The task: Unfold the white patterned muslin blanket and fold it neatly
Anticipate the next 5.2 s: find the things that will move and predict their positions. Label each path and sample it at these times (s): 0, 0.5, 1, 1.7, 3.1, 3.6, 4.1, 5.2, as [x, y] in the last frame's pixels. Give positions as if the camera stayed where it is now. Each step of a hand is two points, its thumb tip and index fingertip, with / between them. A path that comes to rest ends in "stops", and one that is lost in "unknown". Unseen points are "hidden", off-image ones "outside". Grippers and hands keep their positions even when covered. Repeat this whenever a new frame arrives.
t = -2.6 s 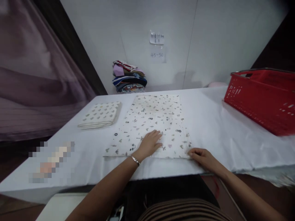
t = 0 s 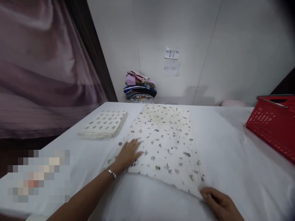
left hand: [142, 151]/[142, 142] [148, 172]/[148, 163] [155, 171]/[157, 170] [156, 174]/[159, 174] [155, 172]/[157, 171] [150, 173]/[155, 171] [156, 169]/[159, 166] [158, 178]/[162, 175]

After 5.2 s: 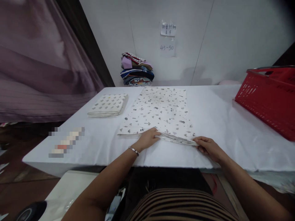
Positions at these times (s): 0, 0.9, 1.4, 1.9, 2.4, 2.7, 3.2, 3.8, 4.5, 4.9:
left hand: [159, 138]/[162, 137] [155, 138]/[157, 138] [155, 138]/[159, 139] [159, 142]/[159, 141] [156, 141]/[159, 142] [158, 144]/[160, 146] [163, 145]/[167, 146] [163, 147]/[168, 146] [165, 148]/[166, 144] [148, 145]/[150, 142]
right hand: [195, 140]/[193, 142] [195, 138]/[195, 140] [197, 137]/[195, 139] [197, 138]/[195, 139] [198, 138]/[199, 141] [200, 139]/[200, 142] [201, 143]/[200, 144] [204, 145]/[200, 143] [170, 149]/[166, 146] [170, 148]/[168, 145]

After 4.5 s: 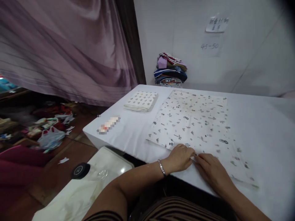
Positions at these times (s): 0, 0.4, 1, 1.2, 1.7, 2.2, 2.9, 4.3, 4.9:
left hand: [192, 160]/[193, 156] [174, 150]/[176, 147] [153, 135]/[156, 134] [155, 134]/[155, 134] [161, 142]/[163, 142] [164, 143]/[166, 143] [163, 145]/[165, 145] [163, 149]/[163, 150] [163, 149]/[163, 150]

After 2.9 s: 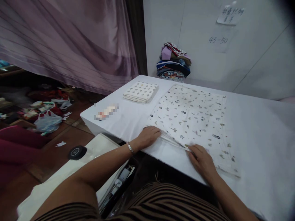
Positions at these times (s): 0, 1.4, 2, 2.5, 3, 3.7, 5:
left hand: [158, 136]/[161, 136] [158, 139]/[158, 140] [159, 139]/[159, 140] [159, 140]/[159, 141] [158, 141]/[158, 142] [158, 141]/[158, 143] [158, 138]/[160, 137]
right hand: [190, 152]/[187, 148] [190, 152]/[186, 147] [190, 153]/[186, 149] [175, 136]/[171, 133] [173, 133]/[172, 125] [182, 129]/[182, 121] [181, 146]/[177, 141]

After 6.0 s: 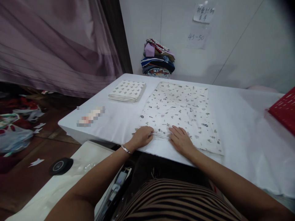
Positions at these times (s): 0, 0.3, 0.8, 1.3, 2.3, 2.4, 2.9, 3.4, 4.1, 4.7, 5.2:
left hand: [151, 135]/[152, 134] [151, 135]/[153, 134] [165, 141]/[165, 139] [166, 136]/[167, 137] [168, 139]/[167, 139] [168, 139]/[167, 138] [168, 140]/[170, 138] [165, 141]/[165, 139] [136, 131]/[139, 130] [134, 134]/[138, 132] [134, 133]/[135, 136]
right hand: [170, 139]/[170, 137] [172, 139]/[170, 141] [173, 140]/[170, 141] [173, 141]/[170, 142] [177, 143]/[174, 138] [177, 142]/[174, 137] [183, 141]/[177, 139] [172, 140]/[169, 140] stops

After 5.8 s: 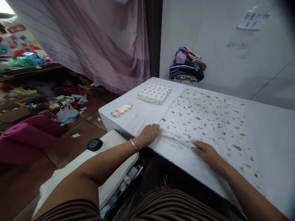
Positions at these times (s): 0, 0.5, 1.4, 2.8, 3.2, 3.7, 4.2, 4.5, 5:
left hand: [157, 132]/[156, 135] [152, 135]/[156, 134] [152, 137]/[156, 136] [152, 136]/[156, 135] [160, 138]/[162, 137] [163, 141]/[164, 141] [162, 142]/[164, 142] [162, 141]/[164, 141] [161, 140]/[166, 137]
right hand: [195, 147]/[194, 150] [194, 149]/[190, 149] [160, 128]/[156, 128] [176, 144]/[171, 141] [177, 142]/[172, 142] [173, 142]/[170, 142] [171, 146]/[169, 145] [171, 145]/[168, 142] [173, 144]/[168, 140]

